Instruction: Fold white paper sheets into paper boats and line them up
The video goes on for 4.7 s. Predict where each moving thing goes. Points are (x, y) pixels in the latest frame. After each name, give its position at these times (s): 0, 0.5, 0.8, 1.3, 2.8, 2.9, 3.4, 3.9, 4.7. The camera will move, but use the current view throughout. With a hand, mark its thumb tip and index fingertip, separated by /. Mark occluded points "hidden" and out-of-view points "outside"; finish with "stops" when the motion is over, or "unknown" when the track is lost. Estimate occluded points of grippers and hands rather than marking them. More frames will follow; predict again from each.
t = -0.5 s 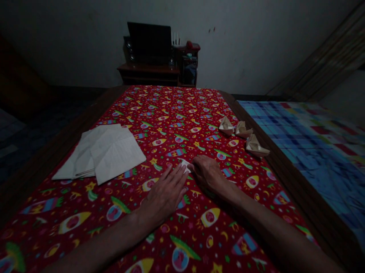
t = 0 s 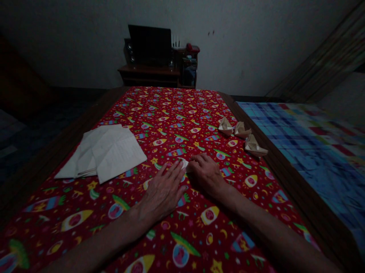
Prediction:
white paper folded into a boat: (184, 165) (184, 167) (181, 168) (180, 166) (178, 172) stops
left hand: (185, 186)/(187, 169) (173, 182)/(178, 171) (171, 177)/(179, 169) (171, 176)/(181, 168) (174, 179)/(178, 177) (172, 177)/(176, 177) (171, 170)/(171, 174) (171, 172)/(168, 171) (173, 165)/(170, 174)
right hand: (190, 169)/(190, 169) (195, 176)/(192, 173) (189, 175)/(189, 175) (190, 172)/(186, 171) (185, 178)/(181, 175) (186, 177)/(183, 175) (184, 171)/(187, 175) (185, 171)/(190, 173) (186, 175)/(184, 176)

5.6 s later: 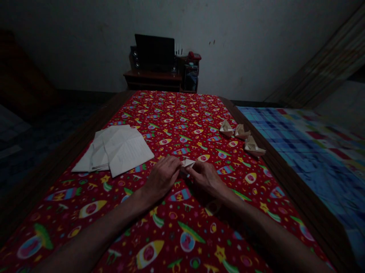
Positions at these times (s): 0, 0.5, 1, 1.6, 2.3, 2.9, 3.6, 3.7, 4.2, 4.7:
white paper folded into a boat: (187, 165) (184, 169) (184, 169) (184, 168) (184, 183) (186, 179) (186, 179) (185, 176) (184, 169) (180, 167)
left hand: (179, 168)/(182, 169) (180, 171)/(180, 173) (179, 168)/(174, 169) (178, 165)/(179, 165) (182, 173)/(183, 171) (182, 172)/(182, 176) (183, 171)/(186, 173) (181, 170)/(183, 170) (169, 166)/(170, 167) (165, 167)/(165, 168)
right hand: (188, 168)/(189, 171) (191, 172)/(191, 174) (190, 167)/(193, 171) (190, 170)/(190, 172) (187, 176)/(186, 170) (191, 175)/(189, 173) (195, 174)/(191, 176) (197, 173)/(194, 174) (202, 170)/(200, 171) (200, 170)/(199, 170)

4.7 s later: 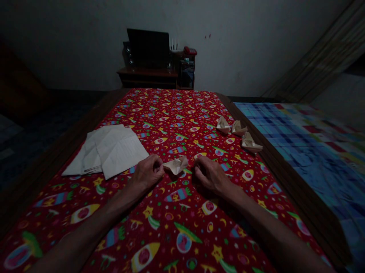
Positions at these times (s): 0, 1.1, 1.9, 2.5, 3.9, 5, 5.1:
white paper folded into a boat: (176, 166) (182, 172) (177, 173) (181, 176) (181, 172) (179, 163) (178, 163)
left hand: (161, 167)/(161, 168) (178, 178)/(177, 172) (171, 176)/(168, 178) (179, 177)/(179, 179) (173, 169)/(177, 168) (174, 162)/(177, 161) (174, 162)/(178, 160)
right hand: (197, 169)/(195, 168) (186, 170)/(186, 178) (185, 175)/(190, 180) (184, 179)/(186, 181) (190, 175)/(187, 171) (189, 177)/(183, 176) (189, 178)/(183, 176)

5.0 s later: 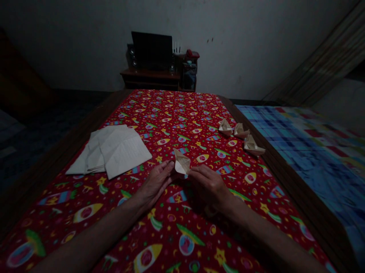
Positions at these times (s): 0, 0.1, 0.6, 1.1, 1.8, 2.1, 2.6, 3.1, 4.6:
white paper folded into a boat: (182, 164) (181, 164) (183, 177) (186, 183) (185, 188) (185, 187) (185, 183) (185, 171) (227, 146)
left hand: (177, 163)/(180, 162) (177, 163)/(181, 161) (181, 168)/(183, 166) (189, 180)/(187, 175) (185, 183)/(190, 178) (186, 182)/(189, 174) (180, 171)/(187, 169) (182, 170)/(187, 170) (182, 174)/(185, 165)
right hand: (192, 179)/(186, 177) (192, 179)/(186, 178) (197, 165)/(191, 164) (192, 176)/(193, 182) (190, 183)/(190, 184) (190, 182)/(192, 184) (192, 176)/(191, 175) (191, 178)/(188, 175) (231, 148)/(229, 150)

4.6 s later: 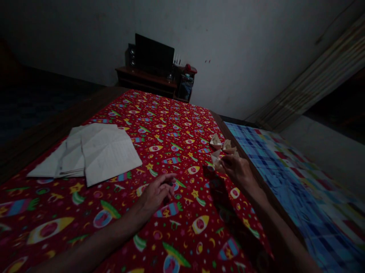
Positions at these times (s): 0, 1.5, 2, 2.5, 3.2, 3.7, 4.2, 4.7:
white paper folded into a boat: (217, 161) (226, 155) (224, 157) stops
left hand: (174, 186)/(177, 176) (175, 190)/(179, 188) (174, 190)/(178, 189) (173, 190)/(179, 189) (153, 176)/(161, 169) (126, 169)/(129, 160) (121, 168)/(125, 163) unknown
right hand: (221, 163)/(219, 165) (234, 153)/(231, 154) (228, 156)/(226, 159) unknown

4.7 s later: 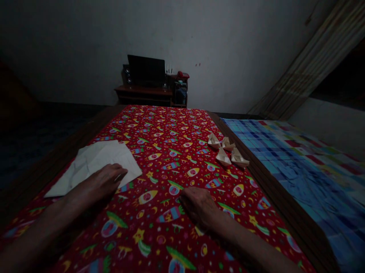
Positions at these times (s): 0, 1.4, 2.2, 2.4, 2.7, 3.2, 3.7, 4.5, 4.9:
creased white paper sheet: (112, 163) (112, 163) (112, 163) (112, 163) (111, 160) (111, 160) (119, 157) (170, 187) (174, 181)
right hand: (185, 200)/(185, 203) (185, 200)/(186, 204) (184, 200)/(184, 203) (185, 200)/(185, 204) (184, 200)/(185, 203) (185, 200)/(185, 203) (185, 198)/(182, 193) (192, 194)/(187, 194) (193, 186)/(194, 193)

